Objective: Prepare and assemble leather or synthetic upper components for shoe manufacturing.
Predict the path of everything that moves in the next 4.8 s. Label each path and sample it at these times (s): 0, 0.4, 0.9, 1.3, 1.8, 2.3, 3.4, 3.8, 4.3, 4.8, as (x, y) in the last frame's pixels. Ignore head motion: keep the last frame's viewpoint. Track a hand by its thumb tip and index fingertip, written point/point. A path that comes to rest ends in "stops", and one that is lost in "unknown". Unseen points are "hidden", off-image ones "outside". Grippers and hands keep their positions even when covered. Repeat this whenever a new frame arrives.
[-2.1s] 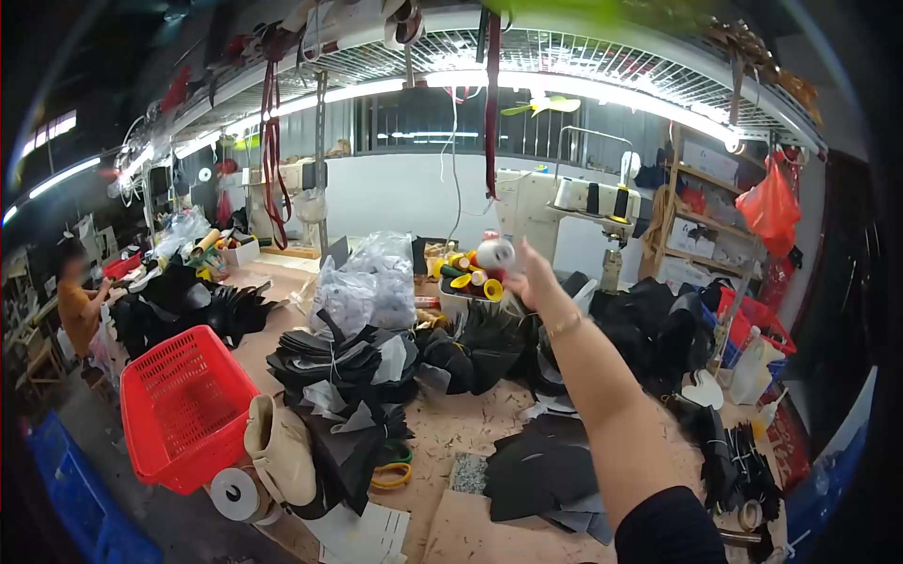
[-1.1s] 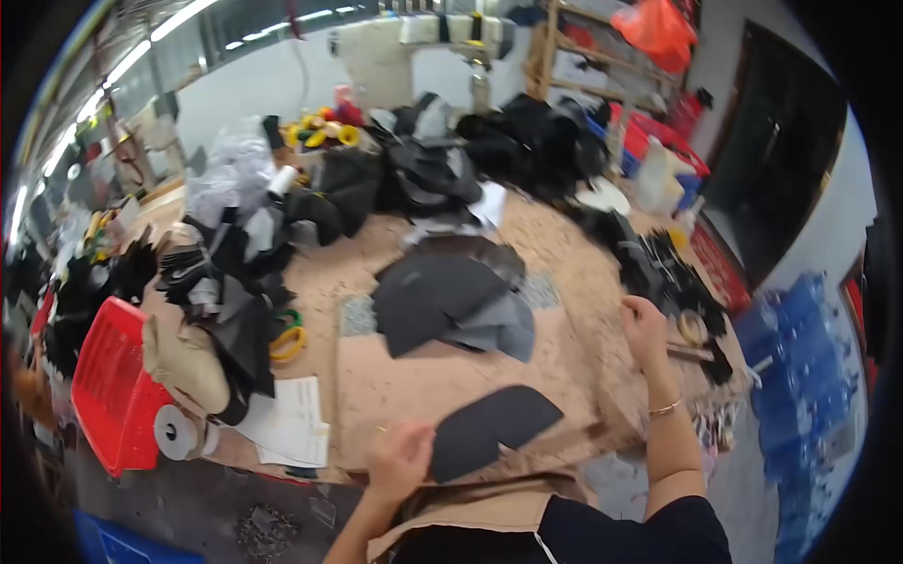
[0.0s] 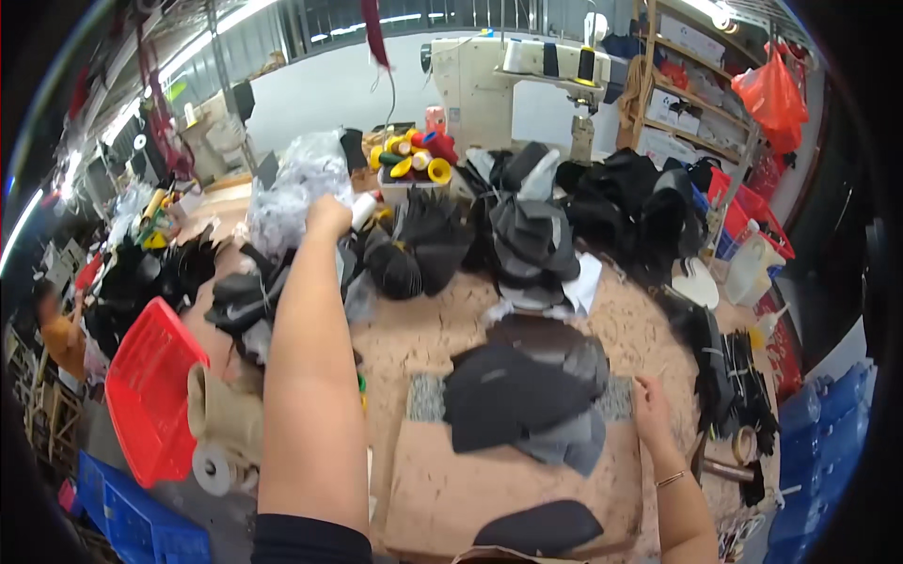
white thread spool: (363, 210) (361, 213) (392, 121) (410, 139) stops
gold thread spool on yellow cone: (377, 220) (377, 220) (377, 220) (378, 215) (359, 152) (383, 168) stops
black leather shoe upper piece: (539, 529) hidden hidden hidden hidden hidden (551, 520) (552, 504) (523, 502) (505, 538)
hammer with wooden handle: (720, 468) (720, 468) (720, 468) (720, 468) (720, 468) (720, 468) (720, 468) (720, 468) (731, 469) (713, 502)
left hand: (347, 210)/(337, 204) (363, 231)/(350, 219) (397, 131)/(379, 122) (370, 200)/(362, 202) (366, 176)/(354, 179) (355, 165)/(358, 185) (527, 560)/(535, 553) (579, 525)/(582, 503) (552, 505)/(574, 494) (556, 521)/(568, 515)
right hand: (635, 392)/(637, 380) (624, 405)/(629, 389) (623, 414)/(628, 396) (623, 419)/(630, 403) (623, 416)/(630, 399) (620, 415)/(625, 396) (666, 432)/(681, 419) (670, 438)/(692, 419) (702, 436)/(711, 438) (690, 490)/(687, 492)

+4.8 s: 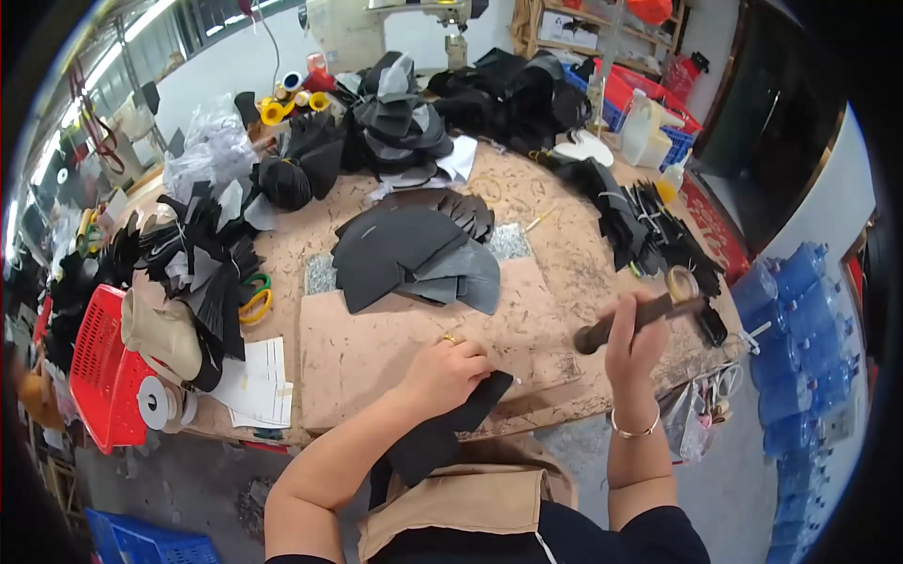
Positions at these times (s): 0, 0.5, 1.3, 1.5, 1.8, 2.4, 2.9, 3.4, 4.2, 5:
hammer with wooden handle: (649, 313) (569, 342) (541, 325) (538, 317) (528, 318) (530, 314) (544, 317) (513, 311) (498, 309) (495, 304)
left hand: (480, 377)/(491, 368) (452, 369)/(463, 358) (454, 377)/(467, 367) (456, 379)/(463, 369) (456, 379)/(464, 369) (448, 381)/(463, 368) (447, 378)/(460, 368) (441, 376)/(451, 365) (431, 380)/(445, 367) (424, 378)/(436, 367)
right hand: (612, 302)/(609, 305) (527, 346)/(529, 347) (500, 330)/(506, 329) (493, 324)/(500, 324) (481, 329)/(490, 327) (485, 329)/(492, 331) (486, 326)/(490, 331) (467, 329)/(473, 331) (455, 322)/(461, 327) (452, 317)/(455, 325)

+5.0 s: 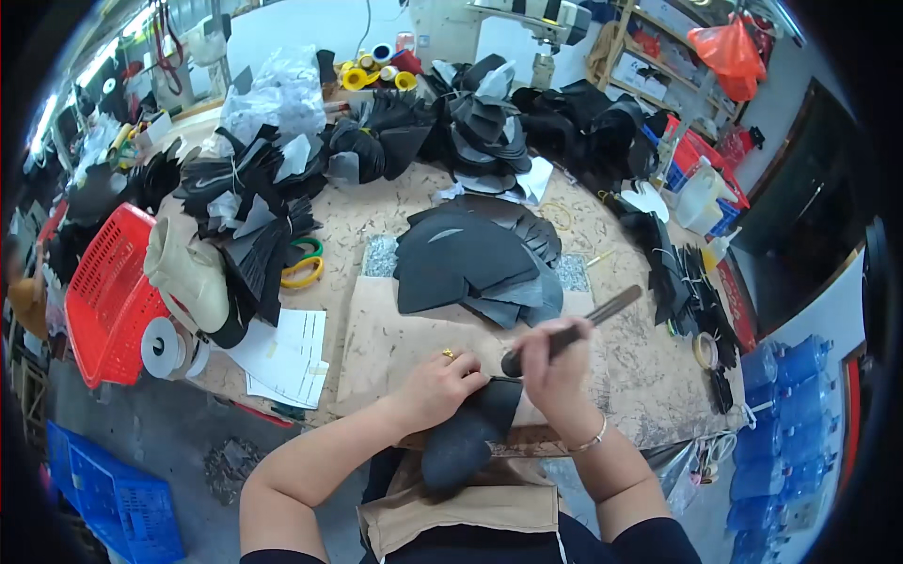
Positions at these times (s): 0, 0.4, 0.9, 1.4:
hammer with wooden handle: (571, 333) (557, 327) (555, 327) (545, 328)
left hand: (468, 385)/(483, 377) (466, 387)/(475, 380) (458, 390)/(469, 383) (459, 394)/(464, 384)
right hand: (524, 335)/(524, 342) (508, 334)/(512, 341) (495, 336)/(503, 342) (493, 339)/(498, 345)

